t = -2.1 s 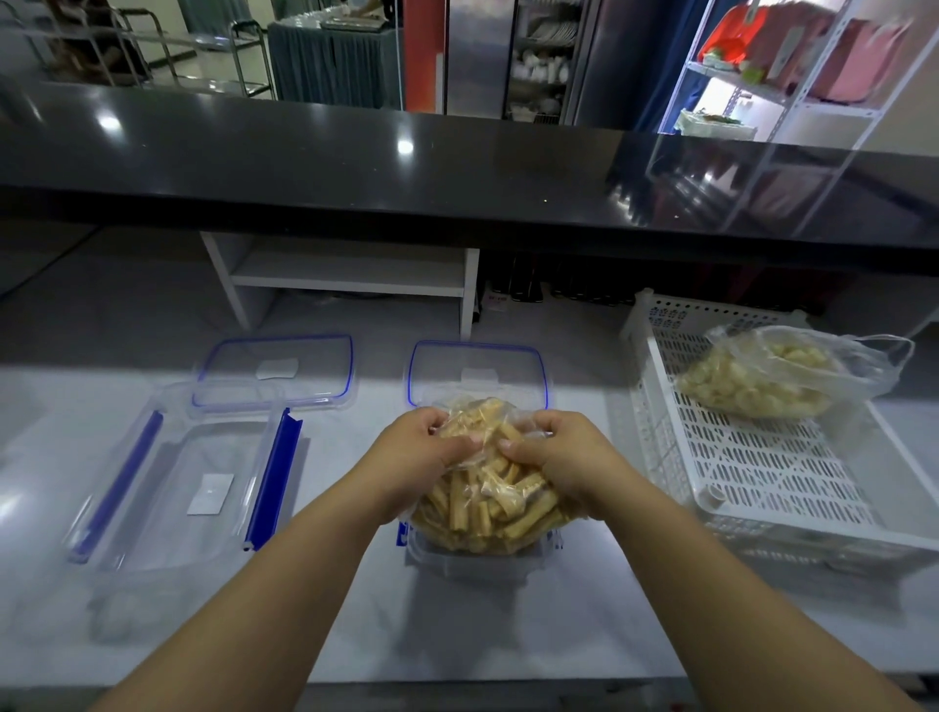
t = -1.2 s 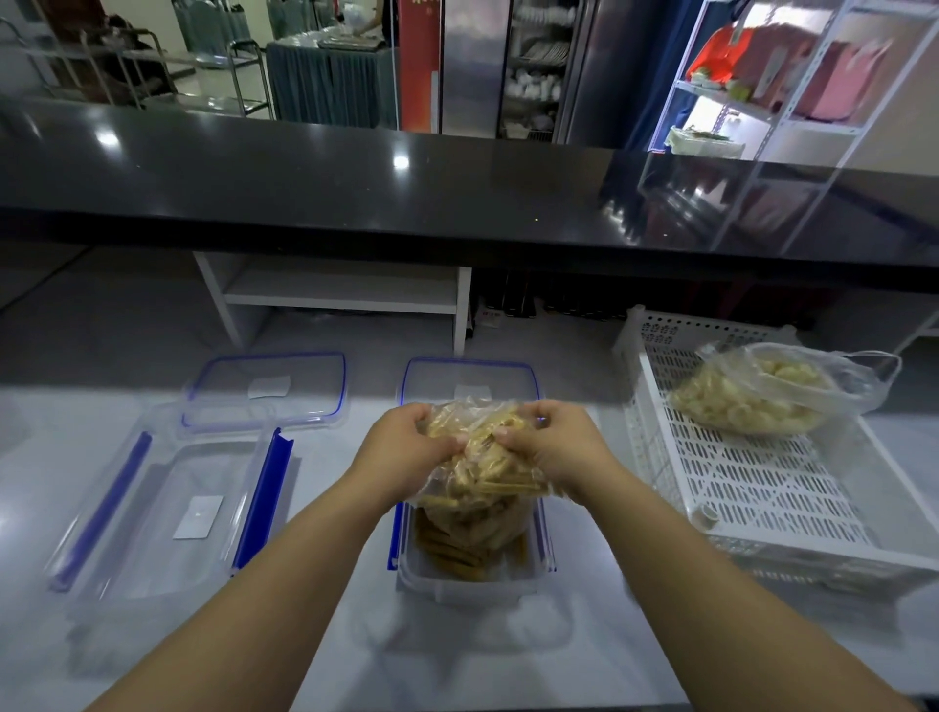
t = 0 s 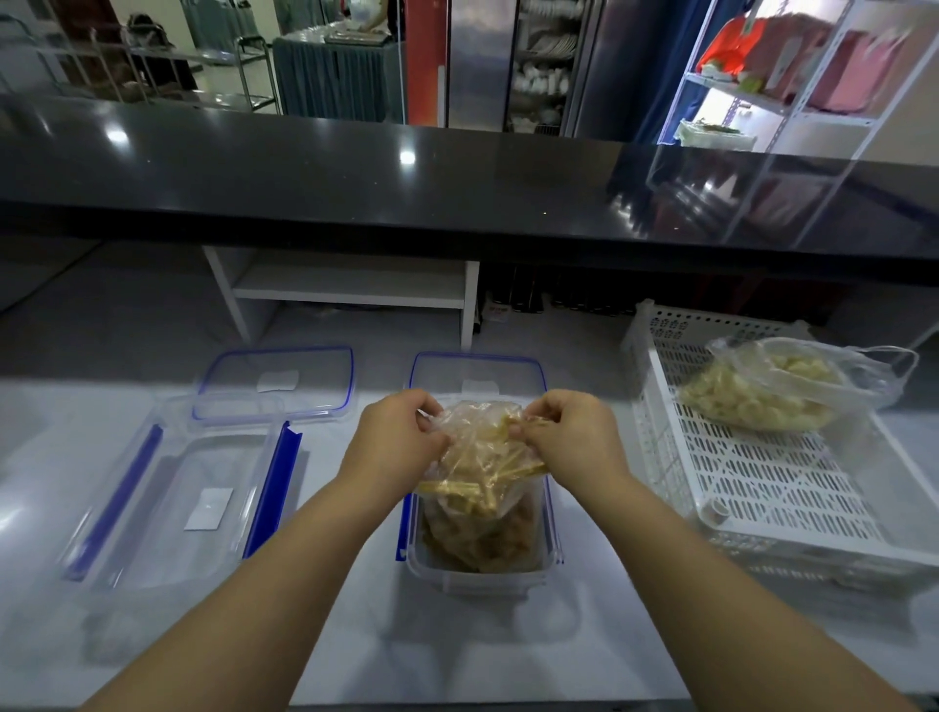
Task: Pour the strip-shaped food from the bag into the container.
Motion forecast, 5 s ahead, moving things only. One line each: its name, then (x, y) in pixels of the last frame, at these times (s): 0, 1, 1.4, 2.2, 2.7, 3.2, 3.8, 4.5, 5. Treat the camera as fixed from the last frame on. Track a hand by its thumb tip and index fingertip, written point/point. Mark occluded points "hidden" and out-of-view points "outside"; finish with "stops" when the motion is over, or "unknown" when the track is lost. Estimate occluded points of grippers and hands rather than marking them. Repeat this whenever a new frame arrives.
clear plastic bag: (480, 473) (479, 464) (484, 438) (483, 456) (482, 471) (484, 441) (481, 463) (518, 395) (770, 377)
left hand: (448, 429)/(445, 411) (463, 397)/(435, 397) (458, 365)/(449, 379) (459, 439)/(469, 414) (473, 439)/(455, 440) (458, 389)/(468, 374) (454, 431)/(461, 400) (475, 373)/(476, 339) (672, 395)/(667, 372)
right hand: (511, 422)/(516, 427) (499, 425)/(499, 403) (523, 378)/(525, 377) (509, 424)/(509, 420) (516, 444)/(519, 445) (517, 377)/(516, 379) (509, 418)/(511, 419) (573, 338)/(571, 336) (880, 358)/(887, 347)

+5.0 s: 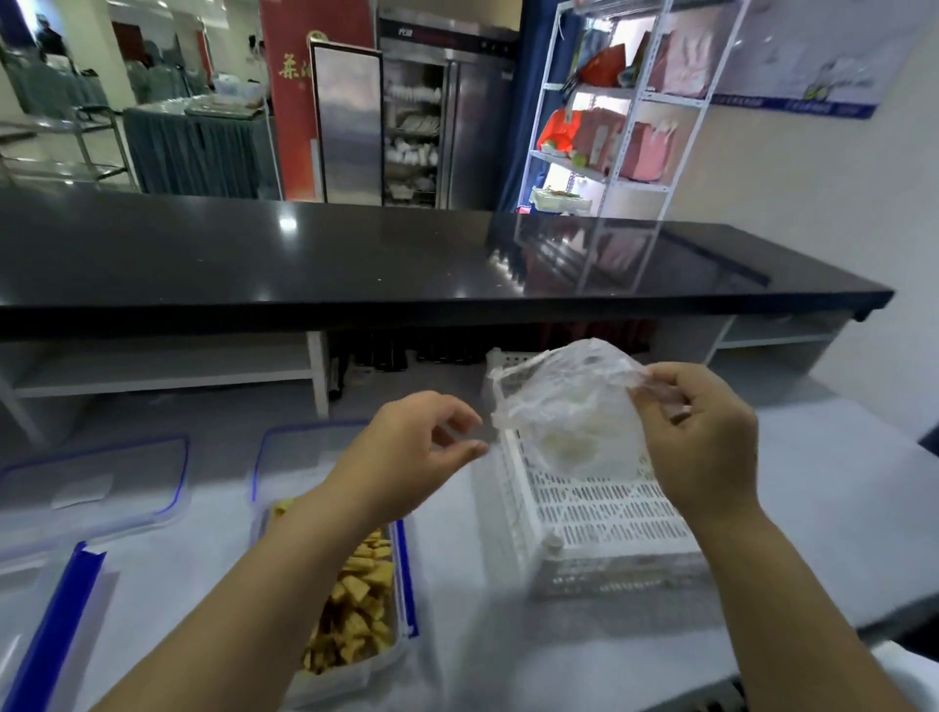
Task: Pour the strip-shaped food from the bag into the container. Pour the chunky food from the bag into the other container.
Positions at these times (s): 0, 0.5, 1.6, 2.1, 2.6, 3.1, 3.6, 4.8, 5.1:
clear plastic bag: (580, 408) (602, 508) (621, 481) (621, 481) (621, 481) hidden hidden hidden hidden
clear plastic bag with handles: (624, 433) (624, 433) (616, 384) (586, 341) (212, 503) outside outside outside outside
pale chunky food: (596, 421) (596, 421) (602, 401) (568, 370) (236, 525) outside outside outside outside
left hand: (486, 440)/(483, 419) (581, 444)/(567, 444) (558, 360)/(570, 376) (507, 304)/(530, 317) (78, 486)/(113, 491) outside outside outside outside
right hand: (636, 384)/(639, 374) (618, 508)/(608, 480) (663, 353)/(683, 373) (642, 289)/(627, 309) (305, 401)/(287, 435) outside (1, 559)/outside outside outside

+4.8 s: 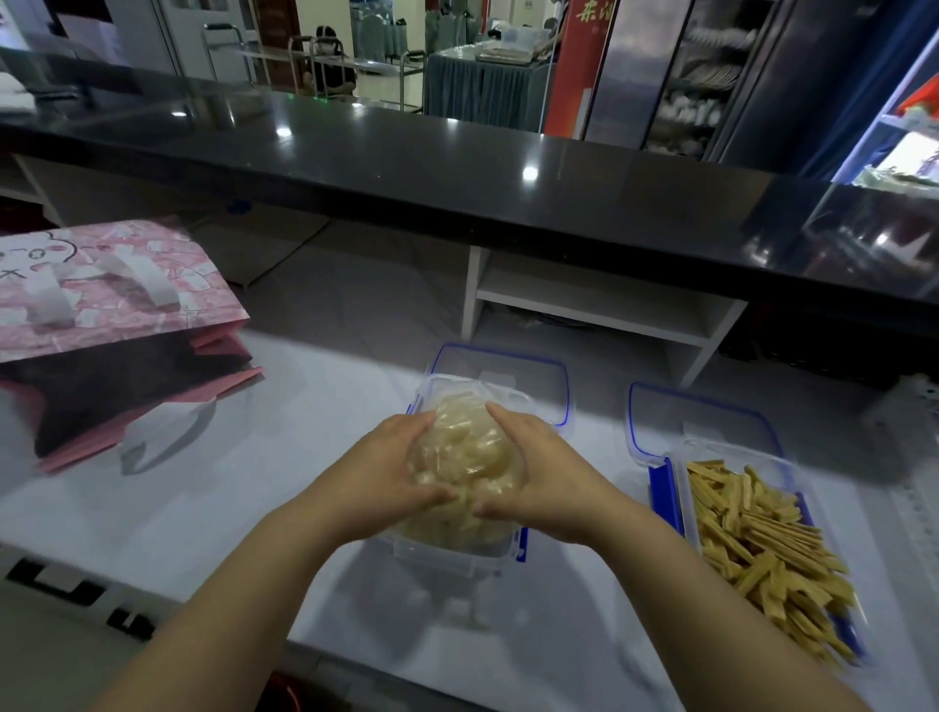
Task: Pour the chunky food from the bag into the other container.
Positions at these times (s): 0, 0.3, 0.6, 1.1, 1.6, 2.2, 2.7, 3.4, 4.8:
clear plastic bag with handles: (465, 470) (461, 468) (468, 455) (446, 458) (471, 463) (477, 440) (473, 438) (466, 449) (465, 442)
pale chunky food: (465, 482) (461, 478) (468, 472) (449, 466) (471, 473) (477, 455) (472, 459) (462, 475) (456, 488)
left hand: (458, 484)/(443, 406) (428, 488)/(442, 450) (442, 455)/(445, 407) (434, 454)/(440, 408) (446, 500)/(458, 423) (452, 454)/(462, 397) (451, 440)/(459, 384) (450, 441)/(458, 394) (464, 428)/(460, 360)
right hand: (471, 504)/(485, 395) (492, 486)/(473, 431) (491, 449)/(482, 397) (467, 491)/(458, 424) (481, 471)/(470, 423) (488, 448)/(481, 393) (498, 436)/(486, 383) (490, 434)/(480, 385) (478, 419)/(480, 379)

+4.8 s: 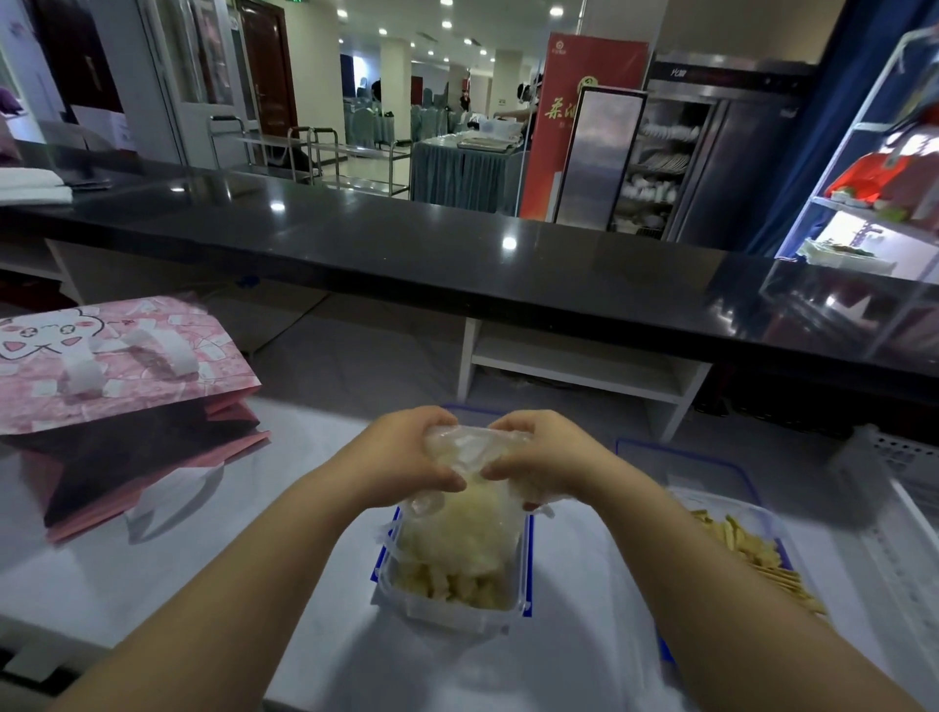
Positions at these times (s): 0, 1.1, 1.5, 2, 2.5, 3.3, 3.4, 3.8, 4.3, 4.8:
clear plastic bag with handles: (469, 496) (471, 496) (467, 491) (465, 500) (461, 499) (467, 489) (469, 479) (468, 454) (555, 416) (921, 433)
pale chunky food: (462, 540) (461, 543) (461, 540) (461, 542) (459, 540) (463, 548) (463, 542) (457, 543) (449, 521) (449, 521)
left hand: (469, 482)/(463, 420) (474, 484)/(443, 412) (422, 443)/(410, 414) (455, 490)/(432, 462) (394, 444)/(402, 463) (420, 473)/(421, 479) (431, 454)/(433, 465) (425, 437)/(421, 433) (497, 433)/(501, 409) (745, 476)/(734, 461)
right hand: (481, 473)/(480, 437) (505, 474)/(501, 444) (495, 420)/(495, 417) (519, 425)/(498, 416) (506, 448)/(503, 437) (498, 488)/(495, 485) (499, 469)/(491, 477) (500, 445)/(494, 445) (600, 418)/(597, 415) outside

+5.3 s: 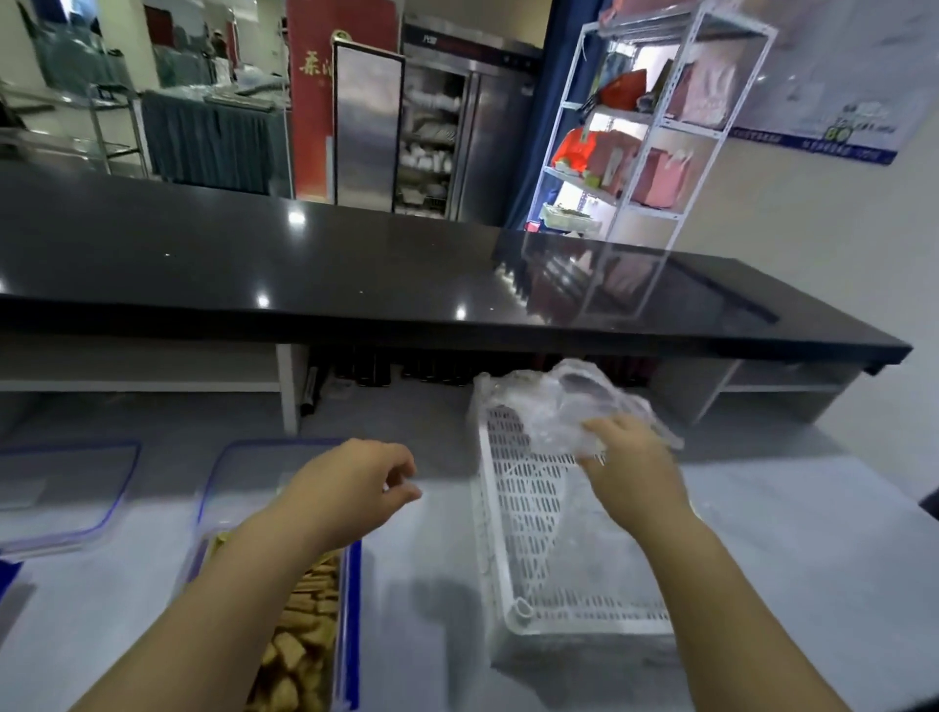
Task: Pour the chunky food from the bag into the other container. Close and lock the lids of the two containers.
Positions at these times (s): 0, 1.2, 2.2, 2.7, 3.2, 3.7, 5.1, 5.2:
clear plastic bag with handles: (572, 408) (551, 438) stops
clear blue-rimmed lid: (264, 482) (264, 482) (289, 419) (241, 476) (256, 616) (252, 612) (275, 601) (271, 604)
left hand: (424, 481)/(419, 470) (182, 485)/(178, 486) (178, 399)/(202, 437) (196, 495)/(217, 498) (153, 620)/(185, 616) (179, 600)/(177, 619) (199, 612)/(174, 587) (196, 610)/(184, 589)
right hand: (589, 453)/(587, 423) (358, 482)/(388, 468) (406, 437)/(402, 417) (315, 560)/(309, 529) (324, 602)/(339, 603) (322, 582)/(341, 610) (313, 585)/(386, 555) (317, 585)/(374, 561)

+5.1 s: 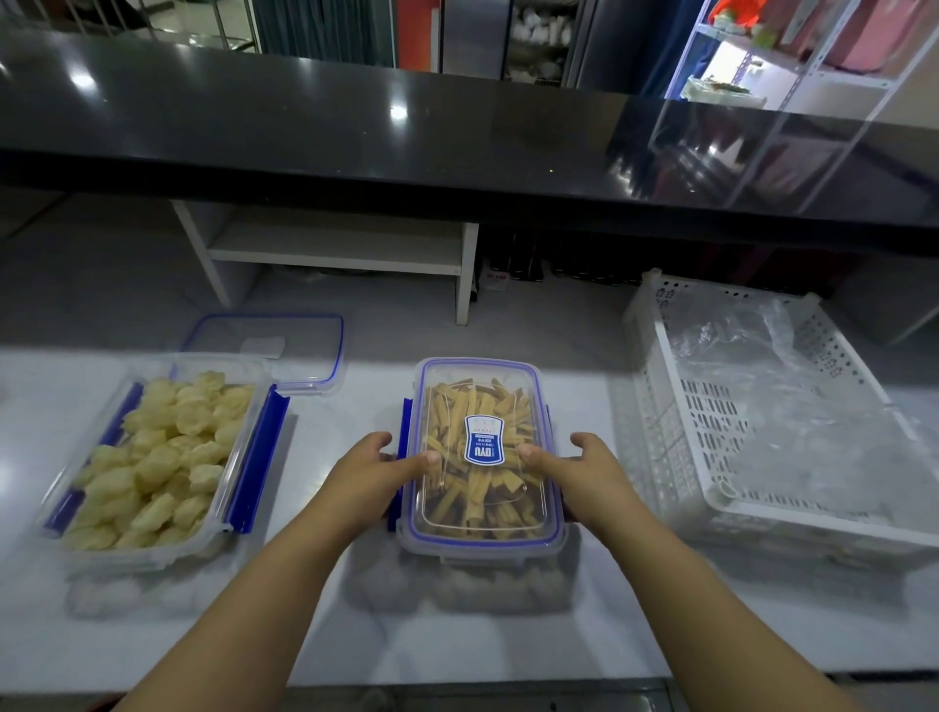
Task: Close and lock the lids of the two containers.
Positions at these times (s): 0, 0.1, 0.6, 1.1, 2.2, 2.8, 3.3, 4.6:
clear blue-rimmed lid: (264, 349) (264, 349) (264, 349) (264, 349) (258, 334) (250, 343) (198, 399) (226, 436)
left hand: (432, 450)/(397, 431) (431, 448)/(410, 432) (429, 440)/(421, 431) (321, 446)/(322, 437) (136, 384)/(137, 380) (136, 364)/(157, 369) (130, 414)/(109, 403) (130, 426)/(146, 394)
right hand: (520, 443)/(567, 430) (523, 443)/(559, 433) (527, 437)/(536, 453) (436, 392)/(451, 358) (324, 358)/(335, 343) (286, 336)/(275, 314) (205, 464)/(200, 428) (256, 428)/(260, 420)

